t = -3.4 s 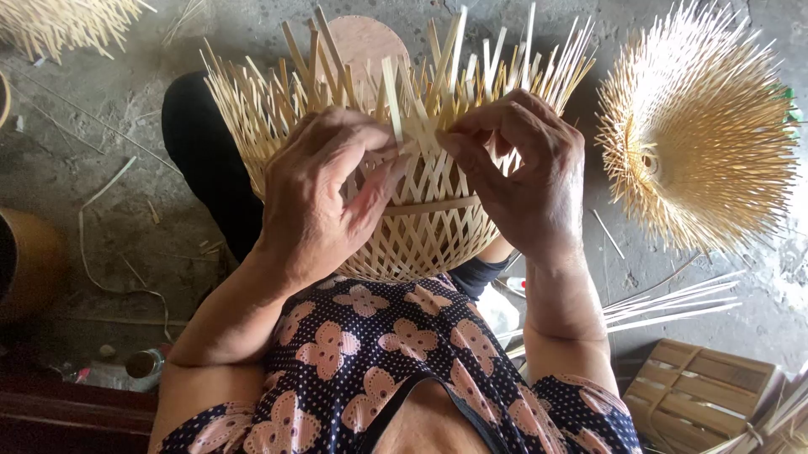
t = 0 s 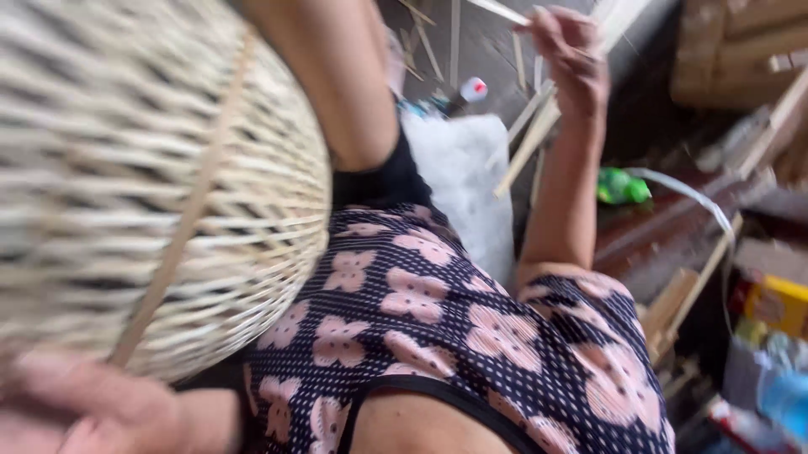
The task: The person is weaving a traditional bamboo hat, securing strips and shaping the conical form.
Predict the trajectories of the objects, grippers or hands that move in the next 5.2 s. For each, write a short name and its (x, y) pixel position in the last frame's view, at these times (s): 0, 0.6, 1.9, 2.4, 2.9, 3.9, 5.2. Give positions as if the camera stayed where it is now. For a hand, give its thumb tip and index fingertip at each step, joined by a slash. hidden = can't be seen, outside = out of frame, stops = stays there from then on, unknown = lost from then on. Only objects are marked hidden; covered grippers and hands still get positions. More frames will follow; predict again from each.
open-weave bamboo hat frame: (151, 189) (20, 429) (17, 440) (16, 445) outside (22, 435) hidden
long thin bamboo strip: (505, 13) (197, 329) (36, 372) outside outside (30, 366) hidden
small glue bottle with red cap: (471, 92) (471, 92) (471, 92) (471, 92) (471, 92) (471, 92) (485, 107)
left hand: (48, 378)/(2, 379) (77, 394)/outside (107, 398)/outside (113, 405)/outside (90, 410)/outside (102, 393)/outside unknown
right hand: (544, 23)/(541, 19) (149, 352)/(138, 362) (78, 309)/(107, 314) (28, 325)/(49, 313) (15, 372)/(53, 365) (36, 340)/(74, 334) (471, 105)/(485, 105)

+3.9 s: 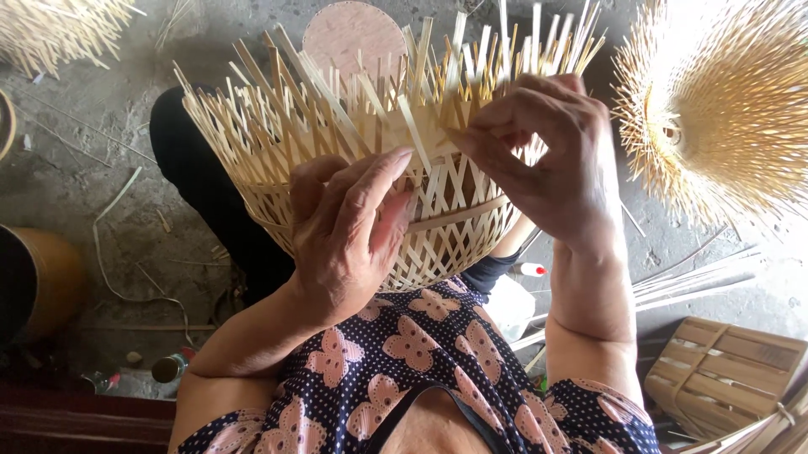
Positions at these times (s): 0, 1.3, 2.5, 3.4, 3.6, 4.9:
open-weave bamboo hat frame: (385, 170) hidden (349, 199) (374, 186) (445, 166) (373, 200)
long thin bamboo strip: (454, 139) hidden (533, 132) (521, 141) (507, 149) (510, 159)
small glue bottle with red cap: (530, 270) (554, 247) (484, 194) (659, 178) (577, 245) (537, 294)
right hand: (456, 131)/(483, 141) (548, 238)/(556, 245) (471, 220)/(470, 169) (629, 187)/(665, 172) (569, 237)/(586, 238) (454, 174)/(485, 169)

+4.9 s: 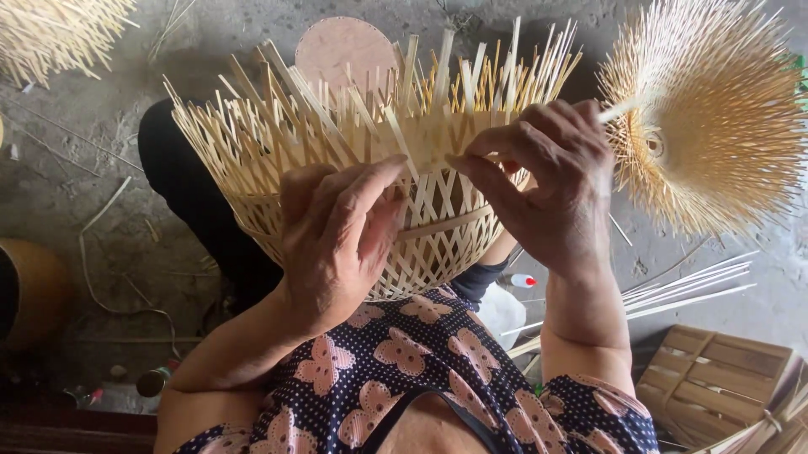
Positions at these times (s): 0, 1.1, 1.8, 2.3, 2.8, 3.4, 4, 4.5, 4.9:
open-weave bamboo hat frame: (376, 183) (402, 187) (397, 186) (394, 187) (381, 190) (389, 183) (386, 187) stops
long thin bamboo strip: (505, 145) (616, 176) (577, 232) (613, 225) (610, 150) (494, 134) (464, 151) (453, 145) (453, 155)
left hand: (405, 198)/(392, 164) (405, 174)/(405, 162) (416, 178)/(416, 163) (417, 179)/(416, 164) (425, 178)/(405, 172) (416, 180)/(409, 166) (422, 150)/(398, 155) (421, 137)/(400, 143) (400, 189)/(371, 138)
right hand: (453, 162)/(482, 157) (457, 156)/(466, 124) (434, 159)/(445, 131) (431, 168)/(449, 144) (443, 171)/(456, 162) (479, 138)/(498, 121) (464, 148)/(479, 144) (455, 146)/(473, 139) (457, 150)/(477, 146)

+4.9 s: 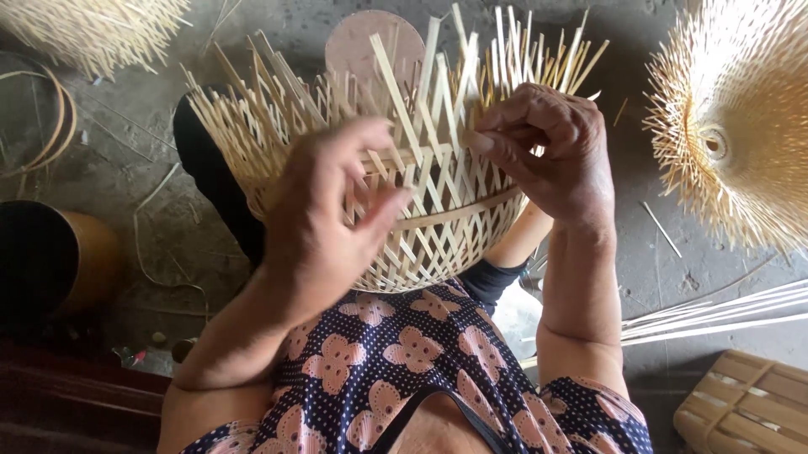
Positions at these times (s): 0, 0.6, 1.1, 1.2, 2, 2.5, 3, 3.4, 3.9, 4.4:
long thin bamboo strip: (467, 145) (469, 148) (471, 150) (470, 150) (465, 147) (474, 135) (482, 152) (498, 137) (513, 132) (520, 125)
left hand: (409, 178)/(376, 124) (430, 191)/(416, 149) (435, 200)/(368, 130) (431, 203)/(367, 134) (437, 201)/(364, 119) (436, 201)/(379, 141) (437, 202)/(399, 155) (427, 196)/(406, 161) (399, 185)/(416, 159) (409, 185)/(405, 150)
right hand: (471, 140)/(493, 136) (475, 140)/(491, 132) (477, 145)/(503, 142) (478, 145)/(502, 143) (475, 136)/(500, 141) (484, 129)/(502, 130) (487, 147)/(506, 144) (485, 148)/(511, 138) (454, 241)/(478, 167) (454, 234)/(467, 176)

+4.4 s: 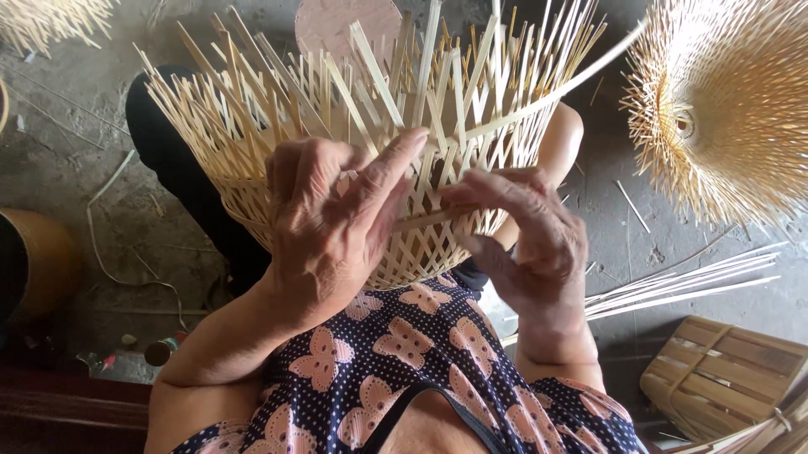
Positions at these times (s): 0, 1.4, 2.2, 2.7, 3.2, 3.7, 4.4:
long thin bamboo strip: (524, 113) (469, 147) (490, 124) (465, 152) (471, 154) (471, 152) (470, 147)
left hand: (401, 177)/(400, 143) (411, 190)/(395, 166) (413, 187)/(408, 156) (422, 185)/(403, 159) (419, 201)/(377, 134) (312, 156)/(294, 142) (342, 141)/(316, 126)
right hand: (451, 232)/(467, 170) (473, 143)/(501, 140) (477, 134)/(491, 118) (471, 144)/(501, 146) (480, 146)/(501, 137) (486, 141)/(503, 129) (486, 139)/(504, 128)

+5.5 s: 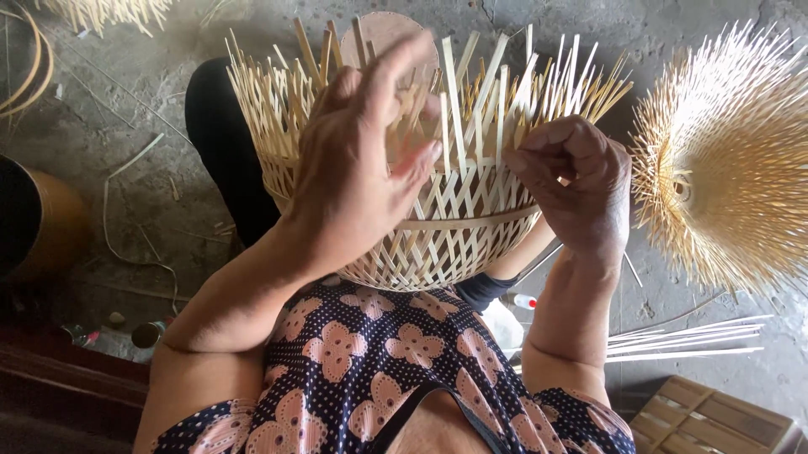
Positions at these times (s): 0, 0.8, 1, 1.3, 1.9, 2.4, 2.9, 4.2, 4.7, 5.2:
open-weave bamboo hat frame: (419, 174) (402, 180) (400, 179) (388, 178) (427, 164) (400, 178) (407, 156) (413, 152) (413, 165) (407, 171)
long thin bamboo strip: (499, 161) (486, 144) (482, 142) (480, 145) (477, 152) (476, 147) (476, 137) (534, 145) (607, 204) (601, 235)
left hand: (436, 132)/(423, 75) (437, 151)/(420, 130) (438, 123)/(429, 113) (449, 123)/(442, 86) (478, 111)/(469, 60) (470, 123)/(453, 52) (451, 155)/(461, 94) (245, 120)/(232, 100) (425, 175)/(417, 150) (431, 178)/(416, 167)
right hand: (511, 159)/(530, 149) (500, 149)/(516, 145) (495, 149)/(509, 141) (488, 158)/(506, 146) (488, 143)/(512, 143) (489, 149)/(503, 143) (490, 130)/(501, 121) (575, 165)/(585, 122) (483, 158)/(516, 117) (460, 154)/(482, 146)

